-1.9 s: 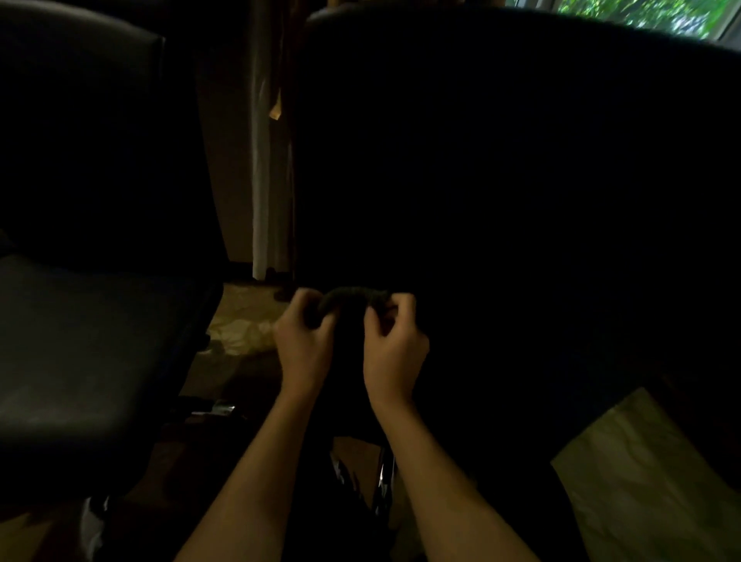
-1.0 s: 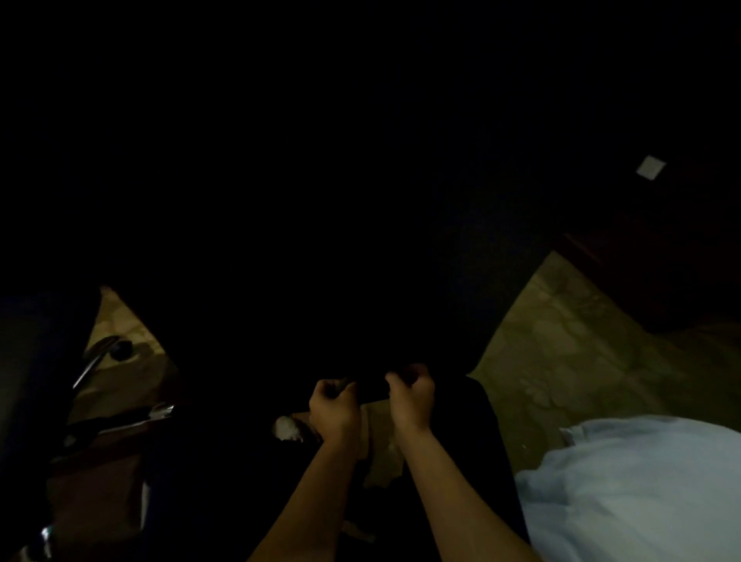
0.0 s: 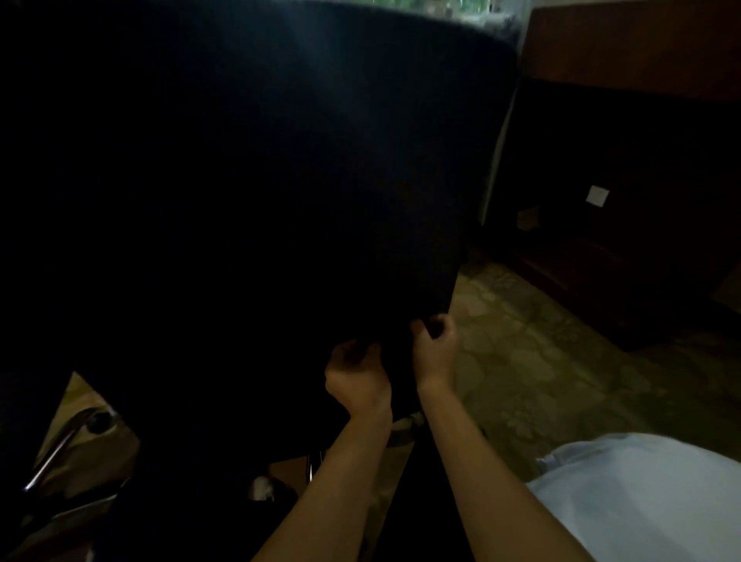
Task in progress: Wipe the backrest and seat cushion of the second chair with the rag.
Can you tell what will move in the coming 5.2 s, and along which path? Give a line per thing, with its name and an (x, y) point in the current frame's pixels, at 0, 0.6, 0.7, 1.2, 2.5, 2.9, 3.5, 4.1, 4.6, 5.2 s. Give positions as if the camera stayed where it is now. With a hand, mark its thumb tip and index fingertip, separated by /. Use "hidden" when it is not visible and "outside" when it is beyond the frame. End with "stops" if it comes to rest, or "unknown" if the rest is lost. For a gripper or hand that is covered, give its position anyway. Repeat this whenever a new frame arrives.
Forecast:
dark green rag: (395, 342) (397, 158) (382, 140) (178, 158) outside outside (413, 2) (472, 52) (56, 48) outside
black swivel chair with chalk marks: (278, 232) (278, 232) (278, 232) (278, 232) (278, 232) (278, 232) (239, 281) (234, 304) (226, 345) (194, 332)
left hand: (372, 340)/(363, 339) (355, 173)/(339, 167) (339, 156)/(324, 149) (136, 185)/(119, 179) outside outside outside/(376, 2) (463, 44)/(453, 38) (39, 84)/(21, 19) outside
right hand: (415, 317)/(421, 318) (433, 145)/(444, 142) (424, 121)/(436, 120) (232, 139)/(246, 130) outside outside (435, 37)/(423, 6) (475, 89)/(472, 57) (167, 172)/(154, 110) outside

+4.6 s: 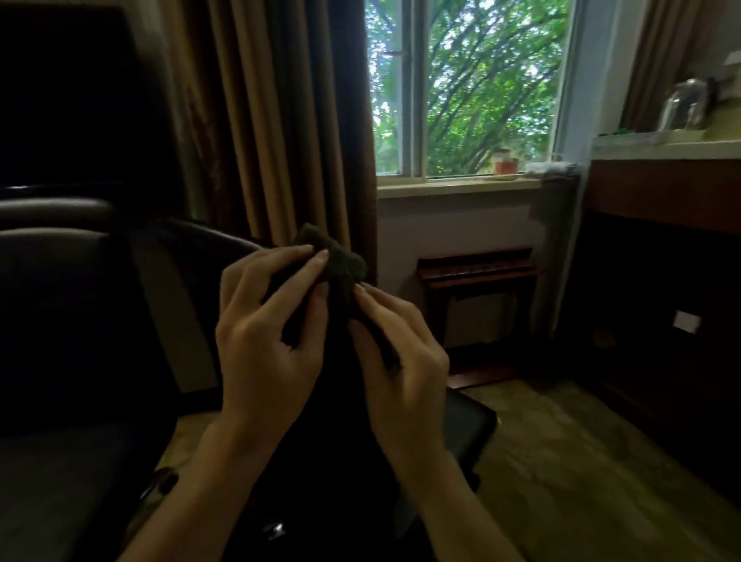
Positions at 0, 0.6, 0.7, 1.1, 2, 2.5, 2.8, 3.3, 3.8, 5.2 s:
dark green rag: (333, 262) (149, 269) (137, 284) (210, 393) (256, 508) (262, 500) (267, 501) (263, 488) (286, 499) (290, 505)
black swivel chair with chalk marks: (324, 429) (282, 410) (277, 401) (300, 393) (327, 411) (328, 423) (328, 421) (333, 414) (330, 416) (329, 406)
left hand: (325, 279)/(322, 250) (143, 283)/(124, 262) (124, 301)/(104, 282) (203, 409)/(189, 402) (243, 521)/(241, 515) (255, 511)/(248, 514) (261, 511)/(253, 516) (253, 496)/(248, 499) (281, 508)/(283, 512) (275, 506)/(288, 515)
right hand: (366, 319)/(365, 287) (172, 291)/(186, 271) (152, 297)/(177, 269) (224, 396)/(223, 372) (271, 513)/(272, 505) (279, 509)/(280, 504) (287, 513)/(287, 511) (276, 496)/(280, 495) (303, 511)/(307, 504) (302, 513)/(306, 508)

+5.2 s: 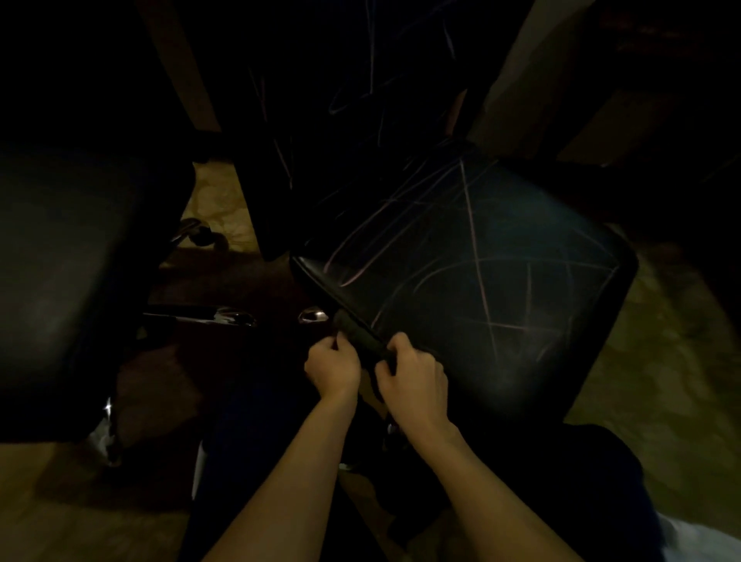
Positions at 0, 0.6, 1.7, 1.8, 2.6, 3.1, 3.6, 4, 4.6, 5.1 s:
dark green rag: (360, 336) (345, 310) (432, 400) (444, 421) (380, 426) (369, 392) (457, 403) (454, 433) (360, 375) (355, 353)
black swivel chair with chalk marks: (411, 209) (411, 208) (430, 216) (435, 218) (449, 221) (464, 208) (471, 207) stops
left hand: (338, 327)/(353, 341) (318, 297)/(328, 307) (407, 389)/(415, 400) (422, 415)/(431, 426) (367, 431)/(377, 437) (342, 388)/(337, 393) (427, 397)/(428, 403) (436, 406)/(410, 396) (327, 333)/(324, 365) (328, 345)/(317, 347)
right hand: (378, 355)/(385, 351) (361, 328)/(368, 319) (452, 415)/(463, 409) (466, 434)/(474, 427) (404, 444)/(409, 437) (403, 402)/(409, 396) (490, 405)/(499, 398) (476, 414)/(473, 408) (386, 352)/(396, 365) (376, 364)/(394, 352)

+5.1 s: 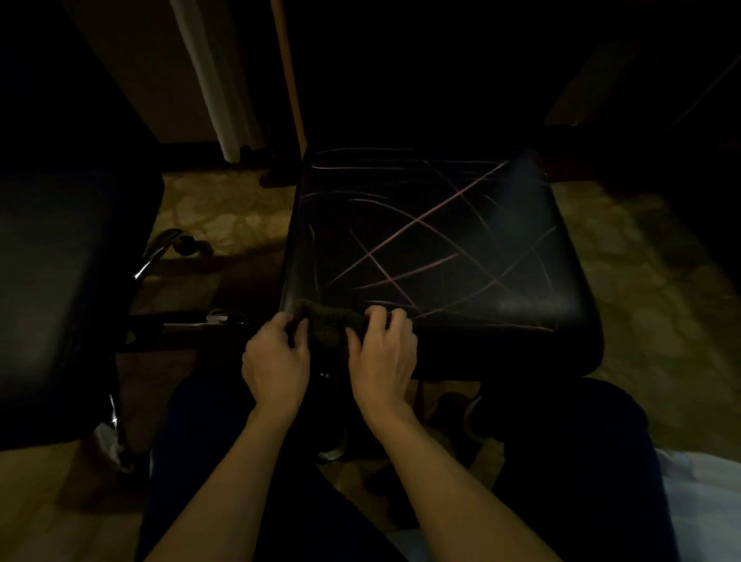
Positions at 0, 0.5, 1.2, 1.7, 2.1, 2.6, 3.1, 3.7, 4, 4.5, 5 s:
dark green rag: (328, 324) (339, 312) (552, 335) (567, 348) (482, 385) (405, 401) (460, 361) (384, 376) (456, 353) (601, 283) (579, 291)
black swivel chair with chalk marks: (423, 174) (423, 174) (434, 178) (453, 179) (500, 188) (504, 208) (493, 210) (493, 214) (494, 212) (481, 198) (482, 192)
left hand: (301, 320)/(292, 324) (320, 313)/(307, 313) (537, 330)/(529, 333) (555, 341)/(548, 343) (470, 377)/(458, 373) (382, 406)/(370, 402) (441, 367)/(440, 363) (361, 383)/(354, 382) (438, 368)/(429, 361) (582, 280)/(583, 279) (570, 288)/(564, 291)
right hand: (349, 332)/(364, 318) (359, 321)/(365, 317) (570, 337)/(577, 328) (580, 353)/(592, 344) (499, 392)/(508, 388) (436, 392)/(438, 386) (487, 352)/(492, 343) (417, 366)/(420, 361) (481, 345)/(483, 335) (616, 293)/(617, 286) (593, 295)/(593, 293)

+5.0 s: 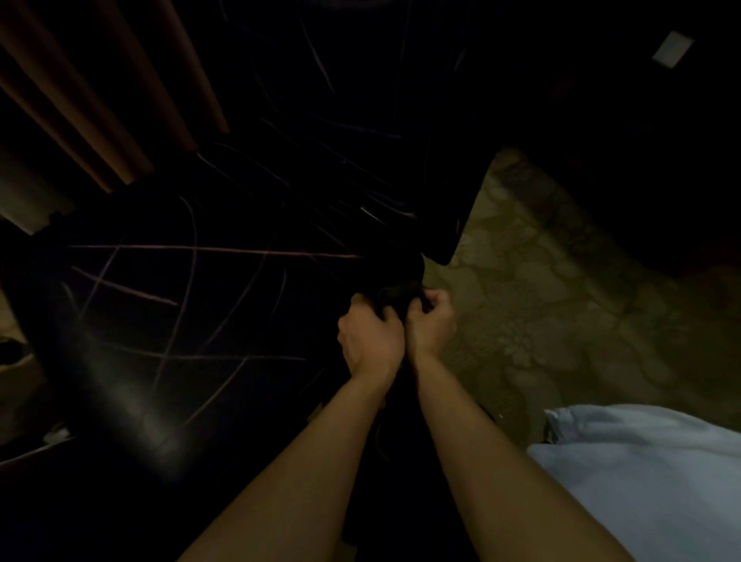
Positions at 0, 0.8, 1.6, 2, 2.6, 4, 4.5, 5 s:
dark green rag: (402, 298) (353, 369) (210, 516) (238, 510) (162, 448) (98, 382) (73, 271) (80, 199)
black swivel chair with chalk marks: (284, 214) (267, 224) (260, 232) (235, 220) (204, 211) (206, 199) (219, 194) (237, 193)
left hand: (385, 302)/(381, 305) (346, 388)/(344, 398) (176, 538)/(173, 524) (223, 532)/(226, 526) (129, 458)/(124, 453) (110, 453)/(90, 410) (74, 311)/(53, 274) (67, 214)/(72, 202)
right hand: (420, 296)/(422, 293) (370, 353)/(371, 349) (248, 491)/(255, 491) (268, 474)/(272, 480) (202, 424)/(206, 420) (129, 430)/(108, 391) (110, 318)/(93, 289) (101, 203)/(93, 193)

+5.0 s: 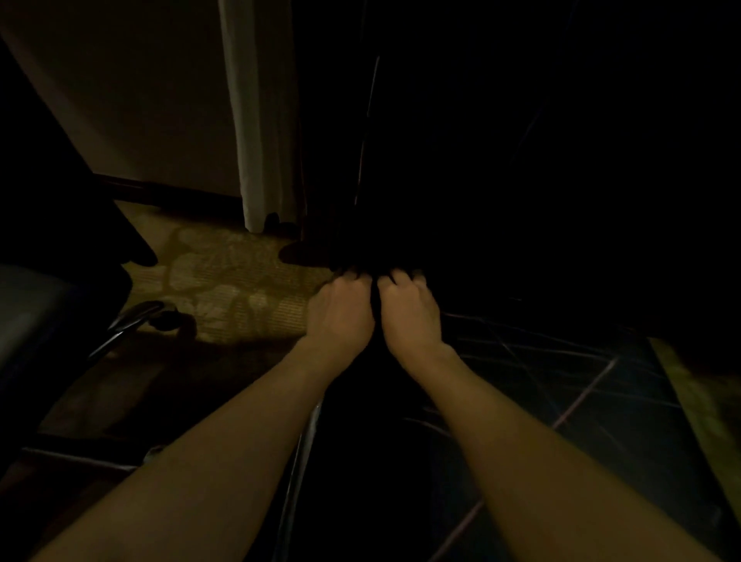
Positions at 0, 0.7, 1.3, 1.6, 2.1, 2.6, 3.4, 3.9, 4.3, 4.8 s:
dark green rag: (374, 280) (350, 334) (387, 298) (393, 305) (393, 401) outside outside (420, 334) (444, 279) (501, 296)
black swivel chair with chalk marks: (492, 324) (476, 322) (502, 331) (499, 325) (492, 327) stops
left hand: (358, 294)/(364, 278) (348, 369)/(348, 318) (369, 327)/(384, 292) (379, 327)/(391, 295) (376, 432)/(393, 378) outside outside (424, 381)/(418, 324) (436, 295)/(430, 286) (486, 302)/(471, 299)
right hand: (392, 296)/(384, 277) (371, 353)/(366, 330) (407, 320)/(397, 301) (412, 327)/(405, 312) (416, 425)/(408, 392) outside outside (434, 395)/(434, 366) (458, 294)/(449, 283) (520, 304)/(510, 301)

